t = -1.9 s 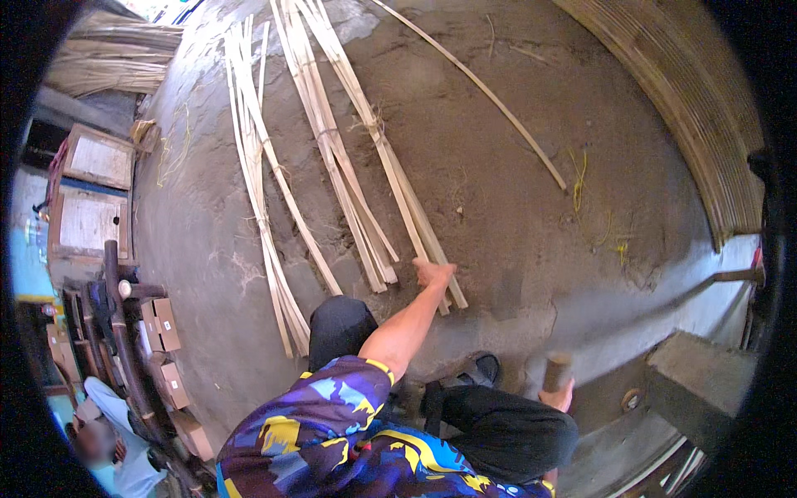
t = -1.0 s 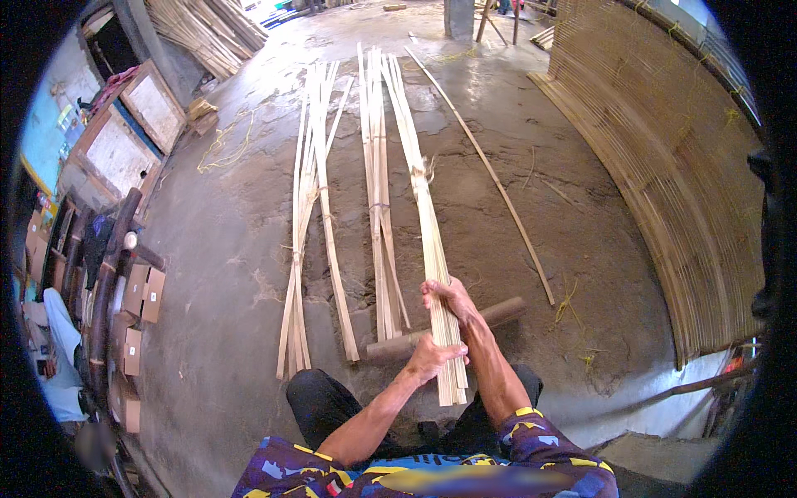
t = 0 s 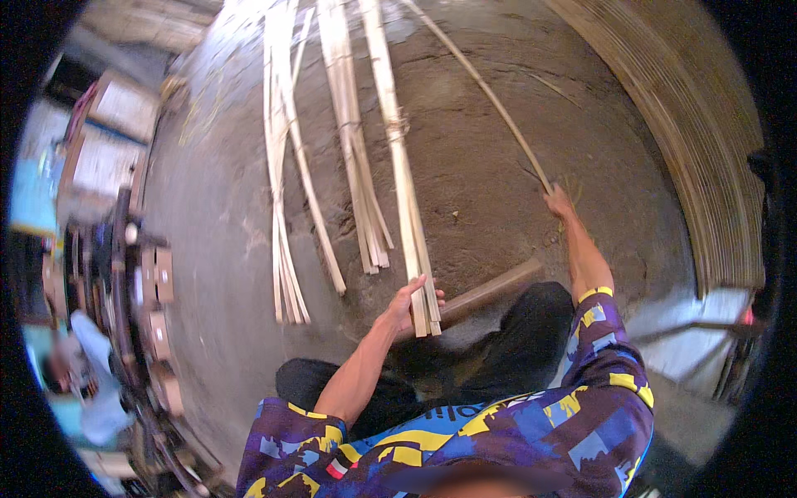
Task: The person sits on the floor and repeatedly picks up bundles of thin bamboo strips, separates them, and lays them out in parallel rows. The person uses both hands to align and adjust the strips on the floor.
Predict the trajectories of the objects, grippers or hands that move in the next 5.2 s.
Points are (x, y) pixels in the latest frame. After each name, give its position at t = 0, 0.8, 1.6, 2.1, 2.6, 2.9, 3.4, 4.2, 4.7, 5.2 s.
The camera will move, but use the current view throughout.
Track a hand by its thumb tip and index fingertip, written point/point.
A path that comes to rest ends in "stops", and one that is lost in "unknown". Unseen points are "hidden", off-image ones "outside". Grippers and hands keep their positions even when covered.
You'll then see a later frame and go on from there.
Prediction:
bundle of bamboo strips: (400, 156) (428, 113) (432, 129) (409, 138) (409, 138) (426, 136) (506, 173) (489, 210) (460, 183) (457, 183)
single bamboo strip: (488, 90) (462, 67) (389, 94) (310, 127) (267, 151) (257, 167) stops
bamboo strip tie: (396, 128) (420, 101) (428, 111) (415, 115) (415, 115) (421, 109) (489, 131) (494, 206) (457, 212) (481, 195)
left hand: (421, 276)/(436, 284) (427, 275)/(428, 283) (488, 272)/(472, 269) (366, 257)/(381, 250) (292, 270)/(293, 268) (382, 267)/(370, 252) (504, 199)/(504, 208) (532, 264)/(531, 294) (512, 256)/(515, 271) (496, 262)/(513, 268)
right hand: (540, 196)/(549, 189) (494, 193)/(492, 186) (453, 192)/(448, 188) (360, 216)/(361, 221) (408, 225)/(412, 201) (456, 252)/(474, 210) (552, 341)/(574, 290) (487, 198)/(496, 197) (462, 224)/(464, 206) (498, 192)/(506, 186)

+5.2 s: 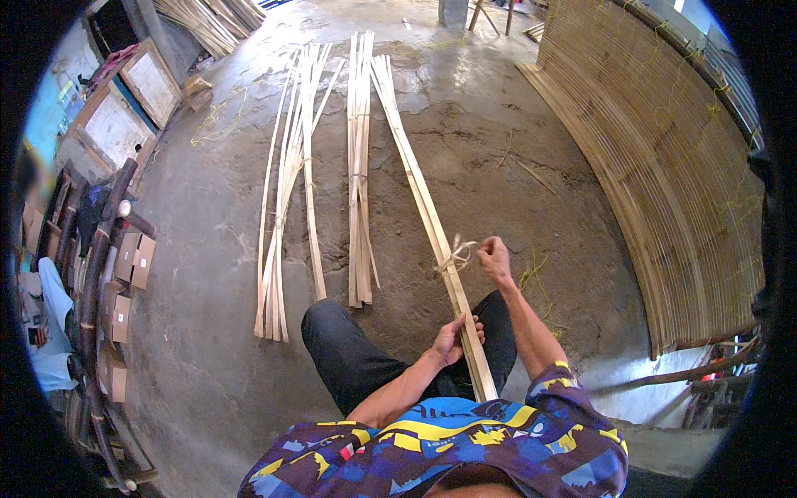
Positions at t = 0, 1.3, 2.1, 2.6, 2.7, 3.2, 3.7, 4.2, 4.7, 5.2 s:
bundle of bamboo strips: (438, 243) (436, 239) (437, 222) (426, 212) (426, 212) (430, 217) (431, 212) (422, 220) (403, 214) (411, 216)
single bamboo strip: (264, 193) (264, 193) (264, 193) (264, 193) (264, 193) (264, 193) (253, 229) (248, 223) (258, 206) (284, 205)
single bamboo strip: hidden (472, 190) (486, 189) (330, 179) (303, 190) (302, 206) (302, 206) (302, 206) (302, 206) (320, 189)
bamboo strip tie: (457, 255) (444, 247) (430, 254) (411, 265) (411, 265) (416, 255) (419, 256) (411, 259) (400, 258) (413, 251)
left hand: (462, 313)/(476, 319) (458, 302)/(478, 316) (481, 306)/(465, 311) (365, 256)/(376, 256) (324, 254)/(327, 260) (277, 325)/(279, 321) (257, 307)/(257, 302) (270, 329)/(265, 330) (292, 304)/(282, 294) (335, 326)/(339, 325)
right hand: (470, 257)/(478, 252) (509, 304)/(506, 313) (500, 288)/(512, 269) (373, 210)/(382, 185) (392, 252)/(395, 230) (462, 318)/(478, 296) (473, 314)/(483, 289) (461, 332)/(473, 307) (403, 289)/(411, 274) (366, 290)/(366, 280)

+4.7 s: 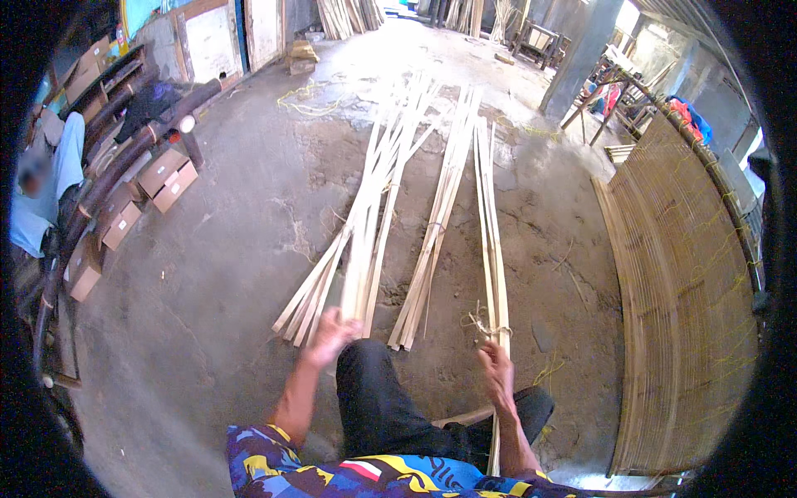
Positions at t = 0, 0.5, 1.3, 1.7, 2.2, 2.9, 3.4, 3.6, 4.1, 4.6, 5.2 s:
single bamboo strip: (367, 212) (404, 228) (422, 268) (422, 268) (422, 268) (422, 268) (422, 268) (407, 258) (414, 237) (402, 269) (418, 289)
single bamboo strip: (387, 218) (419, 224) (611, 276) (599, 328) (630, 236) (556, 131) (477, 229) (477, 239) (480, 254) (451, 231) (447, 266)
bamboo strip tie: (489, 327) (510, 327) stops
left hand: (356, 327)/(344, 311) (399, 368)/(401, 368) (591, 258)/(605, 235) (678, 390)/(706, 378) (442, 217)/(421, 168) (565, 141)/(555, 151) (426, 257)/(407, 242) (415, 364)/(396, 326) (412, 264)/(409, 255) (392, 313)/(402, 314) (417, 363)/(424, 356)
right hand: (479, 356)/(486, 344) (441, 344)/(439, 334) unknown

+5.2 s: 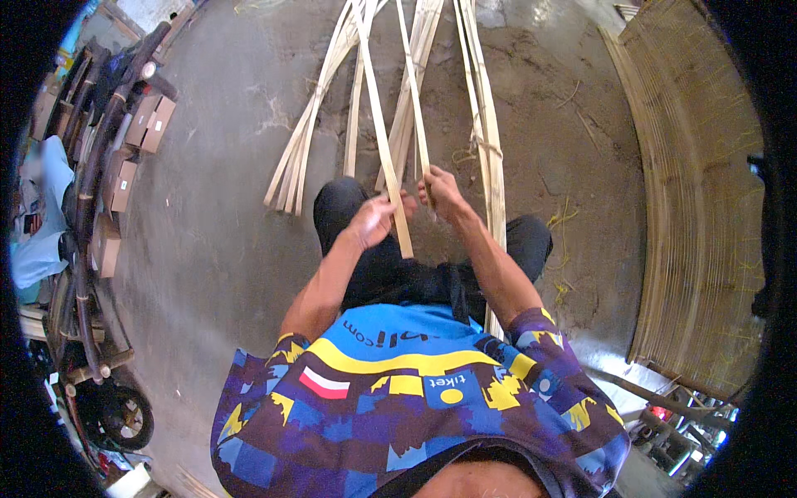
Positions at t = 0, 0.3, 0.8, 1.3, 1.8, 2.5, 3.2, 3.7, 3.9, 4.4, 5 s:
single bamboo strip: (377, 118) (374, 100) (323, 90) (207, 58) (356, 1) (399, 73) (462, 93) (423, 98) (424, 97) (416, 89) (489, 61)
single bamboo strip: (413, 93) (406, 56) (389, 71) (405, 90) (405, 90) (405, 90) (405, 90) (405, 90) (405, 90) (402, 106) (357, 61)
left hand: (397, 200)/(406, 193) (395, 203)/(401, 198) (333, 200)/(323, 202) (151, 278)/(139, 272) (112, 257)/(89, 280) (383, 33)/(385, 25) (380, 39)/(395, 60) (457, 179)/(464, 184) (442, 159)/(448, 161) (439, 229)/(431, 232) (366, 156)/(367, 162)
right hand: (425, 172)/(419, 171) (417, 153)/(413, 156) (408, 182)/(405, 179) (385, 7)/outside outside (561, 255)/(551, 217) (487, 192)/(489, 187) (444, 155)/(448, 140) (447, 188)/(447, 180) (443, 191)/(441, 181) (504, 204)/(508, 201)

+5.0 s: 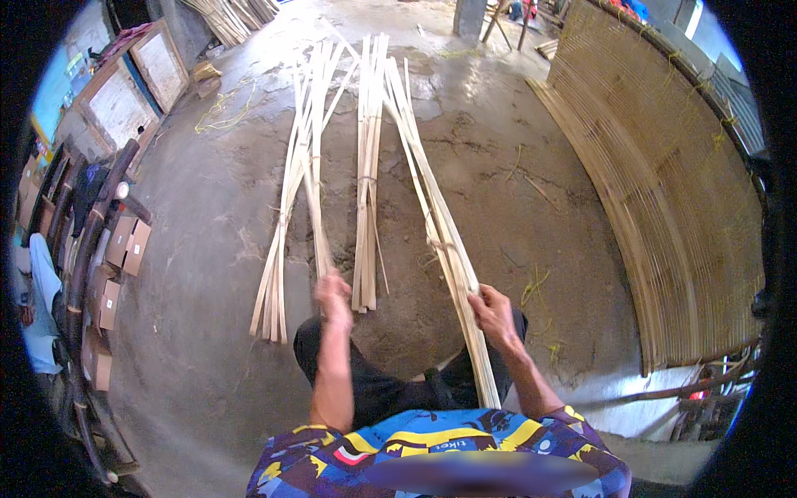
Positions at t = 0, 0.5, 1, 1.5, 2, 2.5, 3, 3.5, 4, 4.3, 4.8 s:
bundle of bamboo strips: (446, 243) (475, 286) (509, 312) (506, 286) (488, 247) (464, 226) (457, 224) (501, 204) (523, 182) (504, 218) (501, 108)
single bamboo strip: (426, 168) (478, 271) (507, 301) (488, 275) hidden hidden hidden hidden hidden hidden hidden
single bamboo strip: (311, 187) (271, 171) stops
bamboo strip tie: (438, 244) (442, 235) (468, 220) (464, 218) (449, 215) (439, 212) (434, 212) (347, 212) (336, 284) (306, 334) (306, 334)
left hand: (335, 279)/(338, 284) (485, 337)/(471, 326) (486, 291)/(489, 290) (485, 296)/(487, 295) (455, 247)/(449, 257) (437, 215)/(437, 214) (445, 222)/(432, 220) (345, 223)/(349, 225) (334, 299)/(321, 289) (313, 323)/(298, 309) (378, 291)/(363, 280)
right hand: (469, 296)/(473, 290) (509, 401)/(510, 399) (526, 386)/(516, 386) (518, 405)/(514, 404) (500, 421)/(517, 395) (491, 442)/(510, 422) (481, 449)/(498, 424) (494, 386)/(510, 368) (528, 320)/(543, 306) (542, 391)/(554, 373) (506, 175)/(513, 178)

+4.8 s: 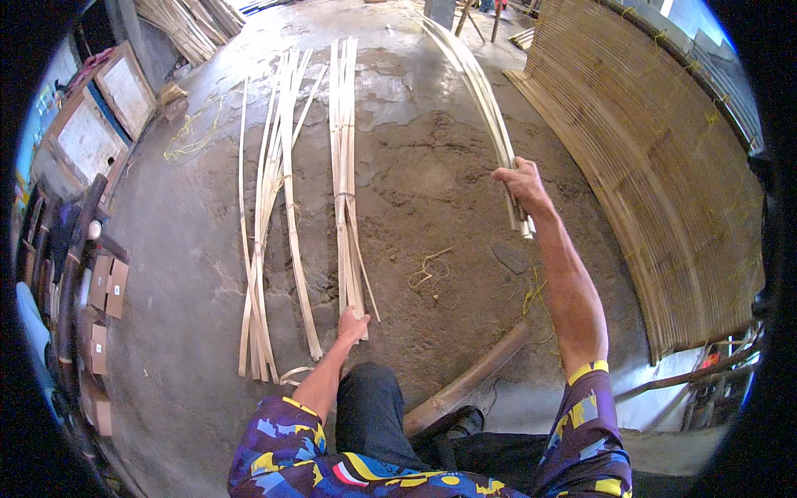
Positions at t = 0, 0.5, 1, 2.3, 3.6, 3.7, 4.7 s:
thick bamboo log: (468, 380) (468, 380) (468, 380) (468, 380) (443, 366) stops
bundle of bamboo strips: (489, 106) (442, 206) (444, 242) (421, 294) (409, 245) (410, 246) (439, 303)
bundle of bamboo strips with dark tie: (345, 195) (345, 195) (339, 194) (278, 281) (305, 277) stops
left hand: (368, 317)/(351, 305) (382, 299)/(342, 285) (354, 291)/(342, 284) (282, 375)/(284, 375) (424, 368)/(414, 356) (439, 367)/(427, 364) (447, 364)/(450, 365)
right hand: (499, 181)/(507, 183) (478, 334)/(487, 323) (481, 397)/(493, 384) (433, 391)/(446, 379) (445, 392)/(458, 366) (444, 392)/(456, 369) (454, 368)/(460, 354)

